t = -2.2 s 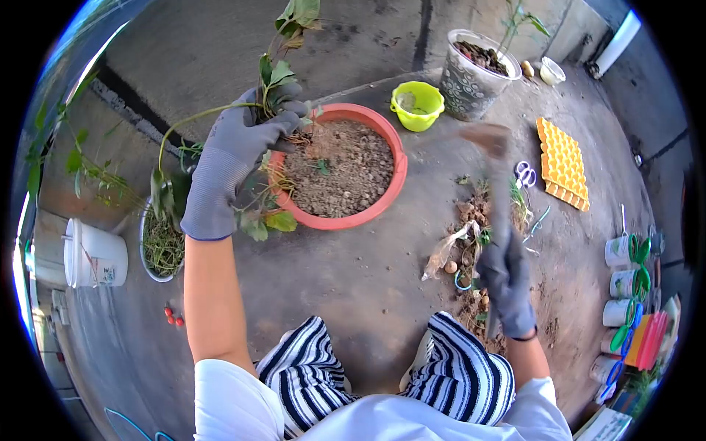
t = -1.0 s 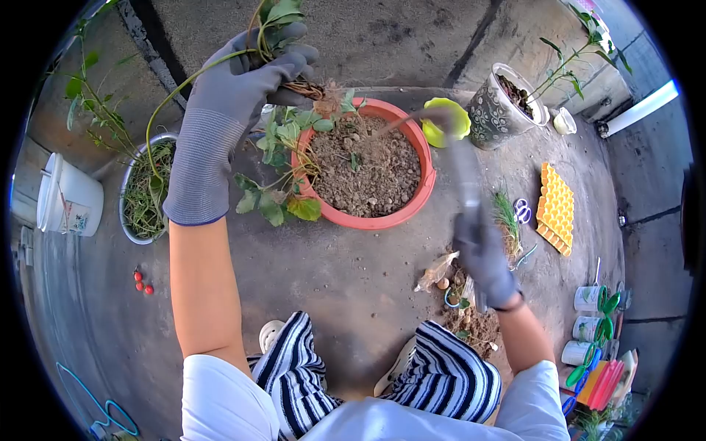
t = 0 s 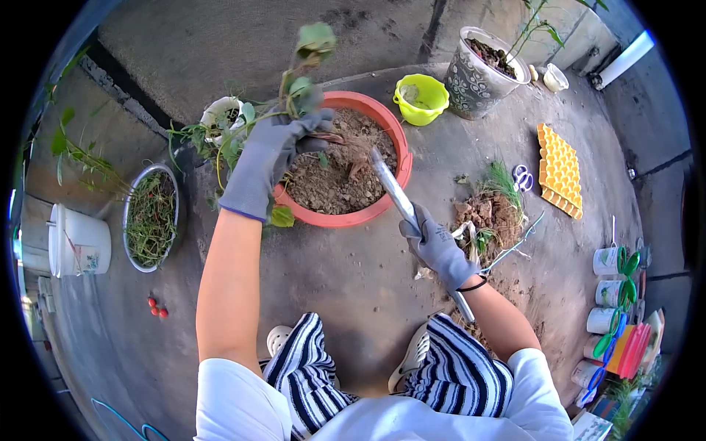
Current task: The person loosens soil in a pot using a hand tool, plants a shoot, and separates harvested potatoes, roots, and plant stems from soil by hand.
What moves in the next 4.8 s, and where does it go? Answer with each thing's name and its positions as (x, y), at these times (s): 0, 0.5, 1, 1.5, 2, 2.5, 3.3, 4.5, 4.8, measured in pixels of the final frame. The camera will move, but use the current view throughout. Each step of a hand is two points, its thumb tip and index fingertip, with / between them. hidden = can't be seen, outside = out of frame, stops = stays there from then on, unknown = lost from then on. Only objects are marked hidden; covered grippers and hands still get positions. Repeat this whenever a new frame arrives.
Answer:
metal hand hoe: (397, 196) (405, 198) (404, 198) (406, 199) (424, 196) (425, 205) (416, 201) (392, 184) (398, 159)
leafy shoot with roots: (300, 101) (295, 127) (305, 128) (335, 137) (367, 131) (375, 133) (334, 135) (335, 126) (311, 134)
left hand: (315, 114)/(319, 108) (314, 149)/(312, 137) (353, 157)/(346, 148) (348, 185)/(354, 165) (346, 180)/(353, 173) (345, 180)/(350, 172) (343, 173)/(333, 169) (349, 169)/(341, 159) (336, 177)/(328, 167)
right hand: (405, 229)/(409, 207) (416, 237)/(420, 211) (416, 236)/(420, 211) (419, 239)/(423, 209) (434, 236)/(439, 207) (446, 254)/(448, 218) (429, 254)/(433, 220) (402, 229)/(407, 204) (391, 198)/(400, 181)

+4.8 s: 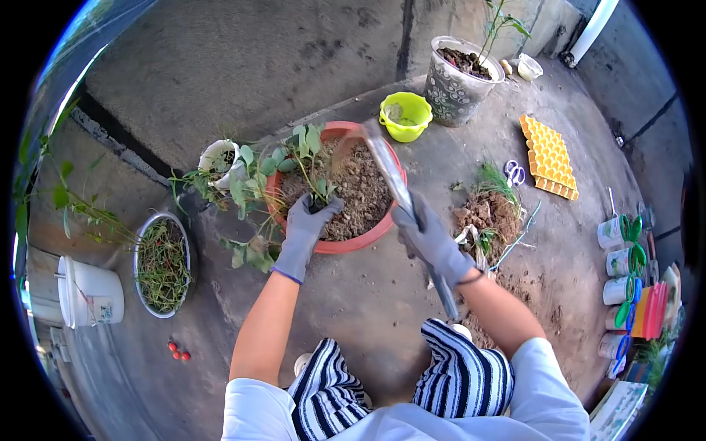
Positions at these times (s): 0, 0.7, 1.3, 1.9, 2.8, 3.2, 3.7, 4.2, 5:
metal hand hoe: (394, 180) (398, 162) (350, 164) (353, 185) (361, 197) (359, 209) (453, 193) (500, 288) (503, 422)
leafy shoot with roots: (309, 168) (310, 172) (312, 176) (319, 174) (332, 170) (328, 166) (328, 167) (328, 167) (335, 209)
red plastic pot of soil: (336, 187) (336, 187) (336, 187) (336, 187) (336, 187) (336, 187) (336, 187) (336, 187) (340, 237)
left hand: (339, 205)/(330, 197) (337, 206)/(331, 200) (342, 209)/(336, 206) (343, 207)/(336, 202) (347, 210)/(339, 205) (346, 212)/(340, 198) (331, 210)/(310, 184) (353, 239)/(365, 238) (309, 286)/(316, 283)
right hand: (393, 217)/(398, 199) (417, 202)/(406, 176) (400, 202)/(383, 176) (406, 207)/(383, 185) (408, 225)/(391, 201) (408, 224)/(389, 198) (465, 233)/(470, 203) (496, 329)/(507, 307) (479, 433)/(490, 429)

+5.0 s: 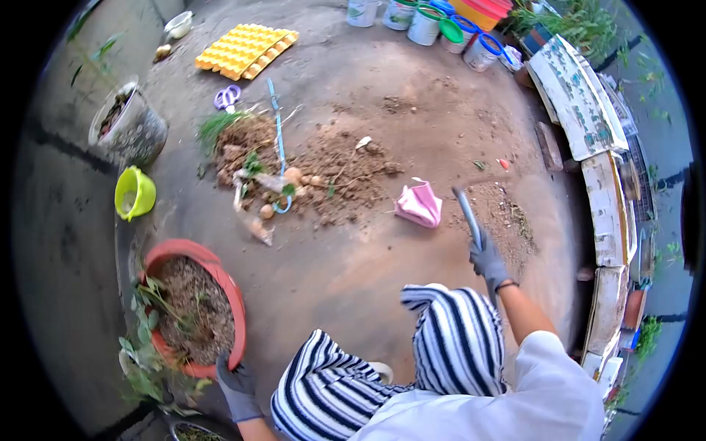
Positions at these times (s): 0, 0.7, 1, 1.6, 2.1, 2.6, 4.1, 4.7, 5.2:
metal hand hoe: (470, 218) (508, 291) stops
leafy shoot with roots: (165, 305) (213, 286) (217, 282) (225, 269) stops
red plastic pot of soil: (193, 309) (240, 305) (246, 304) (253, 291) stops
light blue cord: (279, 138) (279, 138) (279, 138) (279, 138) (290, 105) (440, 101) (466, 148) stops
translucent plastic strip: (243, 198) (243, 198) (243, 198) (243, 198) (259, 164) (369, 130) (398, 148) stops
soil clump with leafy sprig: hidden hidden hidden hidden hidden hidden (406, 201) (486, 227) (490, 225)
left hand: (221, 356)/(221, 349) (246, 366)/(247, 365) (247, 364)/(247, 361) (301, 376)/(297, 369) (332, 365)/(323, 353) (365, 330)/(348, 315) (402, 194)/(399, 199) (399, 221)/(400, 225) (398, 227)/(398, 231)
right hand: (471, 246)/(475, 230) (501, 296)/(507, 289) (385, 194)/(377, 174) (348, 158)/(342, 142) (296, 136)/(281, 127) (439, 122)/(433, 109) (400, 214)/(406, 174) (504, 201)/(490, 203) (511, 207)/(498, 202)

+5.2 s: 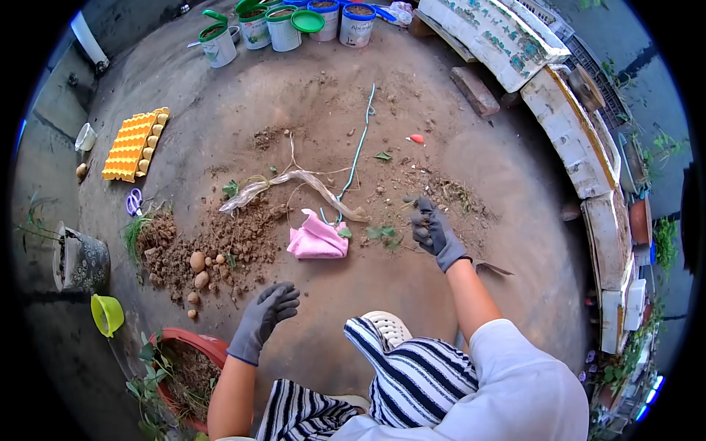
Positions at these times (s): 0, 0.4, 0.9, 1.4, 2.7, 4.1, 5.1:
bunch of green onions: (136, 232) (136, 232) (136, 232) (135, 234) (136, 214) (163, 310) (163, 310)
soil clump with leafy sprig: (408, 229) (406, 218) (312, 249) (286, 229) stops
fibrous brown root clump: hidden hidden hidden hidden (164, 214) (164, 214) (155, 237)
left hand: (279, 289)/(289, 287) (286, 289)/(295, 285) (296, 261)/(303, 252) (156, 237)/(154, 237) (134, 214)/(129, 211) (167, 219)/(163, 209) (140, 248)/(150, 226)
right hand: (421, 202)/(405, 200) (422, 193)/(389, 193) (323, 239)/(315, 230) (273, 255)/(268, 243) (270, 244)/(271, 243) stops

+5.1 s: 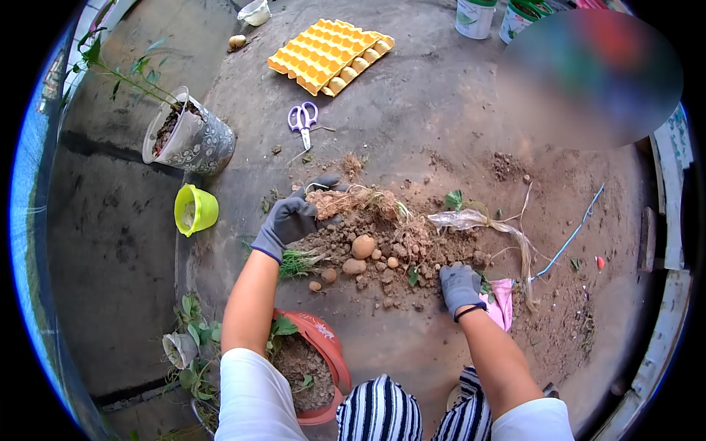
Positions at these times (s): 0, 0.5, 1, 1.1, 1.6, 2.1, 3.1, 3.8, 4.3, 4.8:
metal hand hoe: (549, 391) (549, 391) (549, 391) hidden hidden hidden (531, 407) (551, 396) (485, 373) (353, 391)
root ball with pale stems: (413, 229) (413, 229) (413, 229) (418, 239) (422, 283) (451, 361) (424, 372) (314, 390) (238, 384) (280, 416)
fibrous brown root clump: (336, 202) (353, 207) stops
left hand: (313, 210)/(337, 185) (362, 164)/(352, 146) (398, 237)/(426, 211) (409, 238)/(427, 224) (422, 300)/(401, 262) (438, 380)/(425, 334) (414, 366)/(432, 352) (315, 379)/(330, 359) (232, 391)/(235, 371) (264, 416)/(276, 396)
right hand: (450, 279)/(449, 275) (447, 277)/(447, 275) (448, 277)/(447, 274) (446, 275)/(447, 273) (446, 294)/(448, 278) (468, 332)/(449, 327) (536, 404)/(543, 403) (535, 416)/(541, 412) (463, 428)/(461, 414) (352, 438)/(356, 425)

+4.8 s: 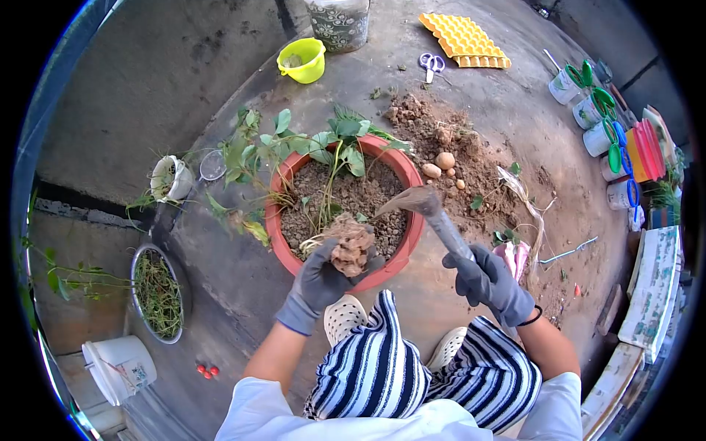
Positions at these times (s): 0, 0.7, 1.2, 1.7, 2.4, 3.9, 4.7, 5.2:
metal hand hoe: (448, 234) (505, 233) (418, 236) (445, 254) (457, 248) (413, 229) (418, 262) (406, 211)
root ball with pale stems: (346, 244) (297, 199) (304, 206) (303, 209) (305, 208) (330, 206) (321, 217) (326, 219)
left hand: (326, 236)/(350, 220) (286, 199)/(298, 186) (298, 213)/(305, 197) (298, 213)/(306, 199) (294, 216)/(303, 203) (327, 209)/(329, 199) (318, 222)/(320, 212) (321, 226)/(327, 213)
right hand: (459, 267)/(451, 264) (459, 271)/(446, 263) (426, 261)/(422, 261) (464, 279)/(454, 275) (446, 272)/(439, 269) (429, 267)/(430, 263) (424, 278)/(424, 280) (416, 243)/(415, 251)

